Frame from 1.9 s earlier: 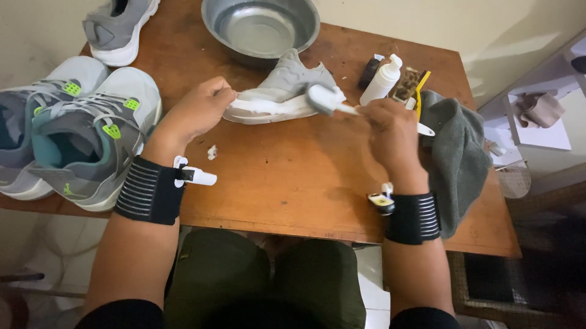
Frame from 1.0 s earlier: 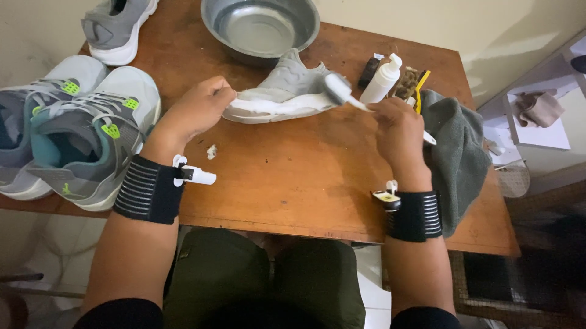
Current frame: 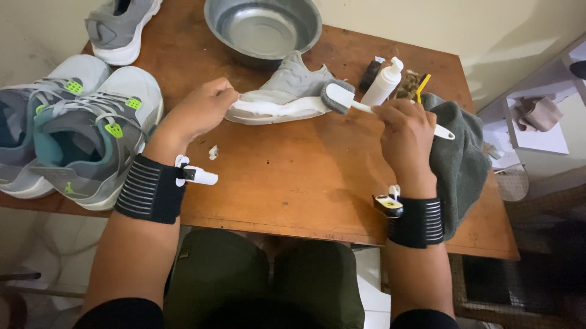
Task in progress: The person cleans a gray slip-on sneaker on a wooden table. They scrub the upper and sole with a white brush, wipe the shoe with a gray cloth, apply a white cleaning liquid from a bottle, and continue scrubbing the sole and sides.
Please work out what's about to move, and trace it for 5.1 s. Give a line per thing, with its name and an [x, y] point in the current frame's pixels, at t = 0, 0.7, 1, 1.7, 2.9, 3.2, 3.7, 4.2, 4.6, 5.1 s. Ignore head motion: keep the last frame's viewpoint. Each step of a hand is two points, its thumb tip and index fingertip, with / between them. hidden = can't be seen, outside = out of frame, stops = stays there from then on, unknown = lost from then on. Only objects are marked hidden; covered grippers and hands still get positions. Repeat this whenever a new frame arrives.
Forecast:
white scrub brush: [379, 111] [303, 113] [327, 112] [292, 110] [309, 115] [290, 111] [308, 117] [325, 121] [295, 114] [336, 126]
left hand: [233, 95]/[231, 107] [222, 87]/[225, 108] [222, 81]/[229, 104] [187, 54]/[230, 82] [186, 56]/[237, 103] [183, 55]/[194, 61] [191, 58]/[232, 111] [193, 56]/[225, 111] [197, 57]/[231, 88] [198, 55]/[222, 112]
right hand: [386, 117]/[376, 117] [317, 115]/[302, 119] [337, 114]/[324, 117] [324, 118]/[285, 110] [329, 125]/[303, 115] [310, 115]/[284, 110] [322, 120]/[301, 118] [334, 122]/[319, 120] [307, 118]/[289, 116] [348, 127]/[332, 124]

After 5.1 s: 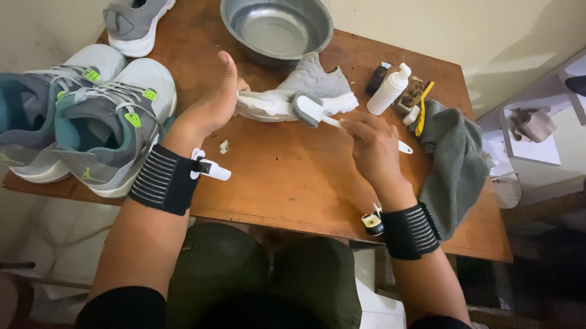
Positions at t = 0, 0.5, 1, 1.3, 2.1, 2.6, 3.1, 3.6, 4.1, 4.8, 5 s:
white scrub brush: [346, 126] [302, 112] [354, 124] [389, 120] [388, 117] [373, 116] [361, 119] [383, 119] [388, 119] [391, 122] [376, 121]
left hand: [223, 52]/[239, 107] [221, 52]/[224, 77] [251, 59]/[252, 76] [263, 72]/[255, 101] [255, 125]/[257, 112] [250, 125]/[251, 112] stops
right hand: [357, 128]/[342, 124] [313, 115]/[298, 113] [364, 126]/[349, 121] [394, 125]/[385, 123] [396, 122]/[384, 122] [380, 119]/[368, 122] [366, 122]/[355, 124] [385, 122]/[378, 119] [391, 122]/[382, 117] [394, 126]/[386, 120] [381, 123]/[371, 124]

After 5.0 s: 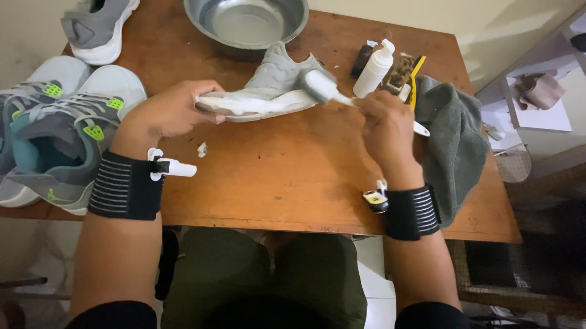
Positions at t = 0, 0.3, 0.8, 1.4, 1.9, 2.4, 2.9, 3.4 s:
white scrub brush: [360, 105] [370, 105] [366, 105] [371, 106] [381, 100] [366, 98] [342, 106] [367, 102]
right hand: [366, 107]/[355, 109] [373, 108]/[365, 103] [368, 108]/[360, 102] [375, 107]/[365, 103] [386, 107]/[376, 101] [371, 101]/[363, 103] [351, 109]/[340, 114] [372, 104]/[362, 102]

